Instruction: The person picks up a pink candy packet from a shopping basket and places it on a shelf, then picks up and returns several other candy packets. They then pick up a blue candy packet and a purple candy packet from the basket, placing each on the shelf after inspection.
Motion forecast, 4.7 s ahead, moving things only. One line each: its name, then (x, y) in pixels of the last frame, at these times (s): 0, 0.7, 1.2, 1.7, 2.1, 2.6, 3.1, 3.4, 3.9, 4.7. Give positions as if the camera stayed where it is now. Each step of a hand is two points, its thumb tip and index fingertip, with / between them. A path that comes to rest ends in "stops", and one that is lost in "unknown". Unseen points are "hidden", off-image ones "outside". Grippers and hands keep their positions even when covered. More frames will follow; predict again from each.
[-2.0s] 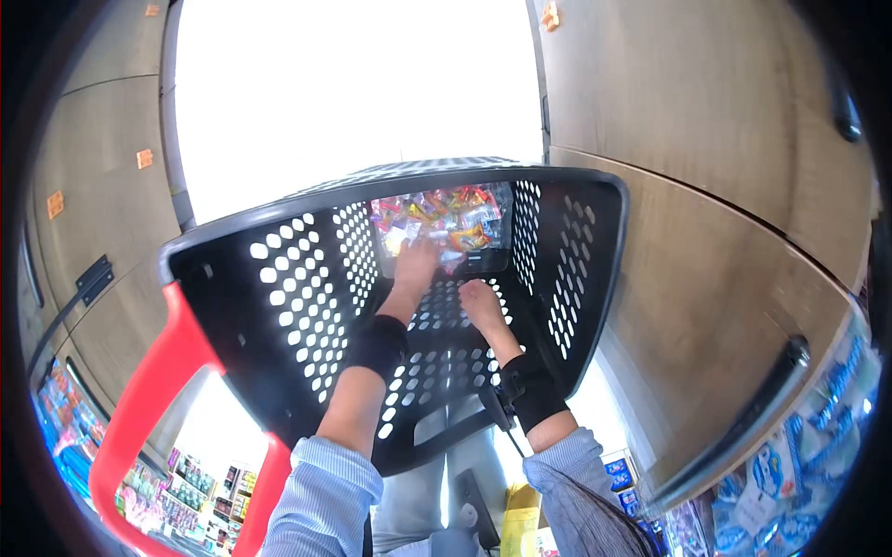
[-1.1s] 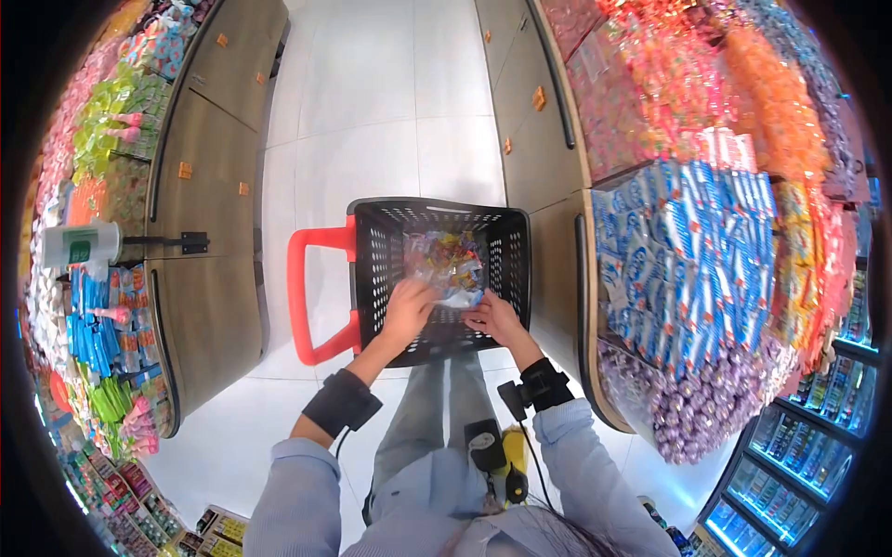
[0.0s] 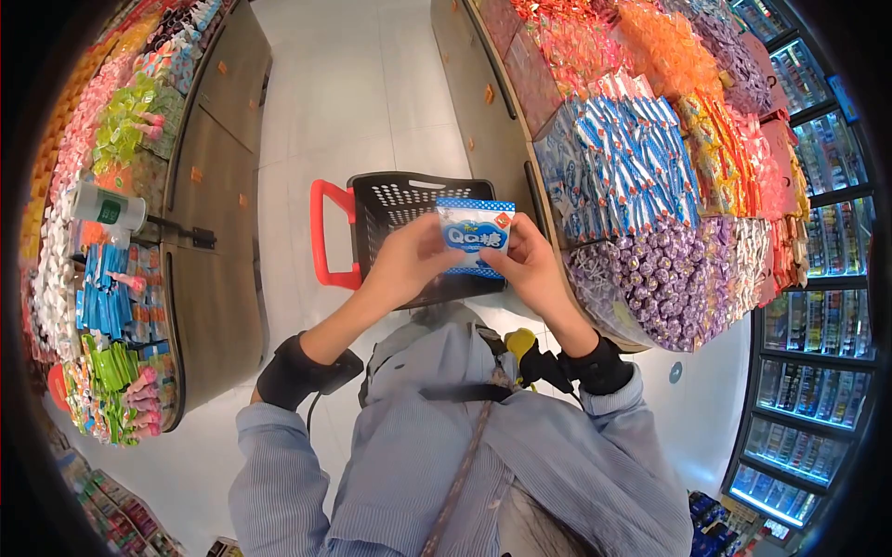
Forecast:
blue and white QQ candy packet: (474, 238) (480, 254) (576, 263) (691, 233) (690, 224) (652, 214) hidden hidden hidden hidden
left hand: (455, 257)/(456, 228) (457, 253)/(461, 247) (567, 251)/(557, 251) (623, 206)/(630, 197) (610, 204)/(618, 203) (625, 201)/(627, 199) (627, 197)/(631, 195) (625, 195)/(626, 192) (617, 197)/(615, 197) (522, 162)/(519, 158)
right hand: (484, 254)/(487, 223) (491, 268)/(492, 245) (584, 272)/(585, 255) (697, 240)/(700, 227) (695, 230)/(698, 220) (658, 225)/(663, 209) (623, 219)/(627, 208) (611, 214)/(611, 213) (623, 226)/(621, 217) (585, 212)/(584, 197)

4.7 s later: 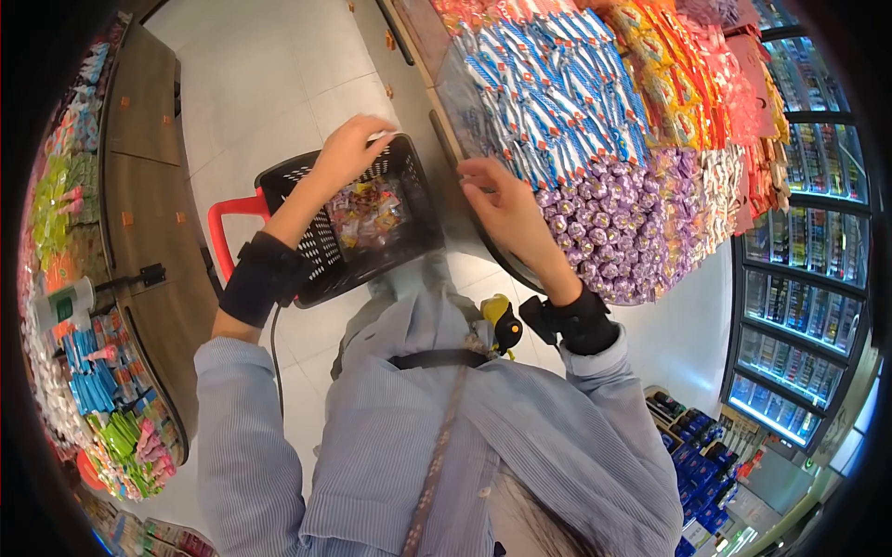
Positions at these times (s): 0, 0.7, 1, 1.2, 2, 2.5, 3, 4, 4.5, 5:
purple and clear candy packet: hidden hidden hidden hidden hidden hidden hidden (355, 219) (329, 191) (323, 219)
left hand: (390, 137)/(390, 130) (325, 251)/(326, 247) (347, 256)/(346, 255) (355, 254)/(355, 253) (356, 242)/(356, 242) (349, 240)/(350, 239) (351, 227)/(349, 222) (361, 226)/(358, 226) (331, 208)/(332, 204) (308, 259)/(310, 251)
right hand: (468, 191)/(465, 169) (386, 230)/(387, 223) (394, 228)/(393, 226) (391, 237)/(391, 237) (396, 233)/(396, 234) (396, 231)/(396, 233) (380, 221)/(380, 225) (381, 222)/(378, 225) (354, 188)/(347, 200) (325, 209)/(316, 201)

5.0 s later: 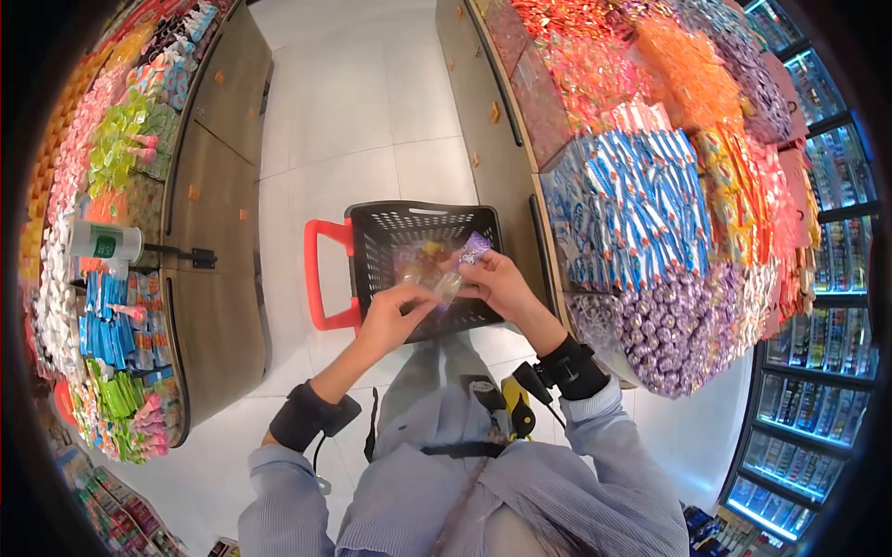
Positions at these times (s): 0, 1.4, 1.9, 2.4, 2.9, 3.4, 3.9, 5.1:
purple and clear candy packet: (456, 274) (693, 439) (686, 478) (730, 425) (744, 394) (749, 387) (757, 333) (730, 284)
left hand: (428, 307)/(433, 300) (695, 442)/(693, 436) (687, 477)/(684, 474) (727, 424)/(726, 419) (742, 397)/(740, 391) (750, 392)/(757, 381) (757, 339)/(763, 328) (726, 300)/(729, 292)
right hand: (464, 267)/(454, 257) (680, 460)/(675, 452) (677, 496)/(671, 488) (726, 446)/(722, 440) (750, 398)/(746, 393) (753, 381)/(748, 380) (763, 358)/(759, 353) (764, 350)/(759, 347)

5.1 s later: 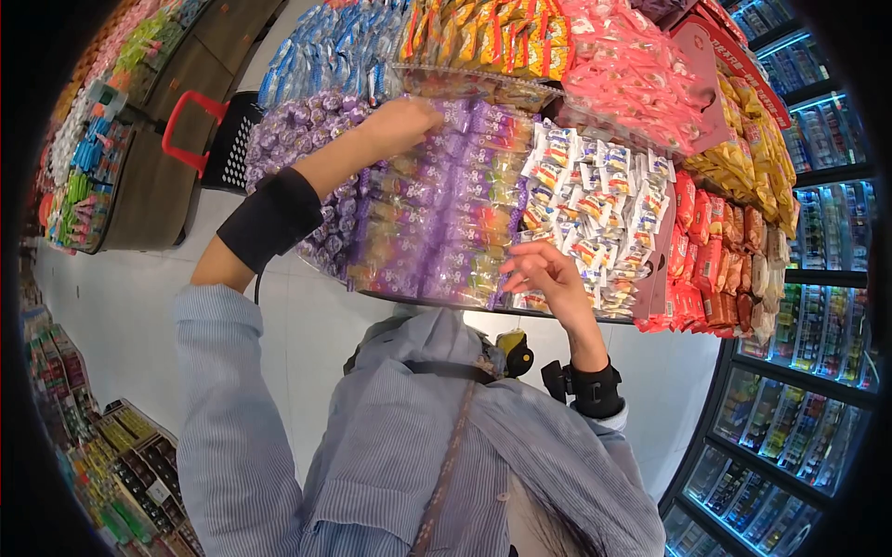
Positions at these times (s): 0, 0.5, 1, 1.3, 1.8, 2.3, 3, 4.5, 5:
left hand: (422, 138)/(430, 126) (419, 134)/(428, 125) (426, 156)/(432, 149) (416, 179)/(420, 173) (386, 243)/(412, 220) (384, 238)/(411, 212) (399, 259)/(407, 228) (171, 272)/(168, 256) (179, 204)/(181, 194)
right hand: (527, 262)/(514, 252) (529, 266)/(515, 256) (529, 266)/(516, 257) (536, 267)/(522, 258) (525, 266)/(513, 258) (525, 272)/(512, 263) (514, 272)/(500, 263) (186, 232)/(185, 231) (208, 180)/(209, 181)

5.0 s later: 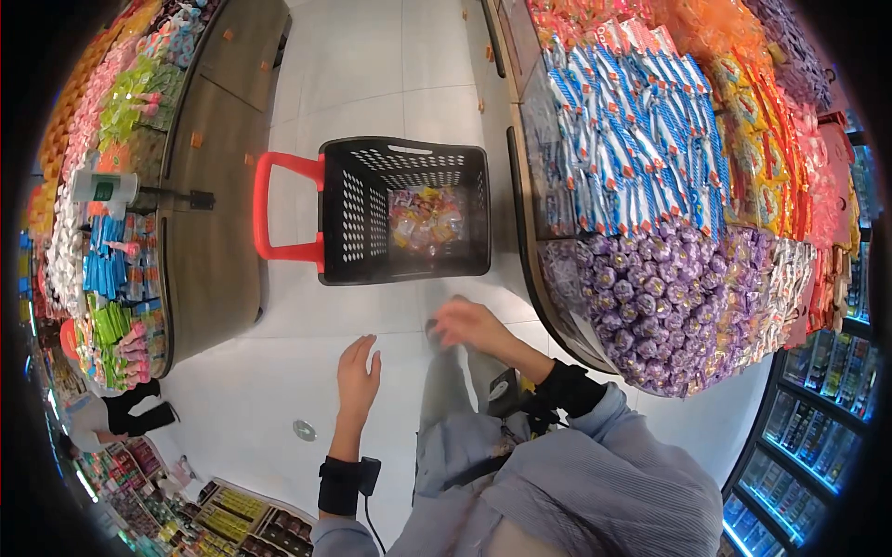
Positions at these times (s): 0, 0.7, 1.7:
left hand: (376, 355)/(373, 339) (337, 271)/(337, 258) (365, 249)/(367, 239)
right hand: (444, 320)/(438, 319) (370, 267)/(369, 268) (424, 248)/(423, 249)

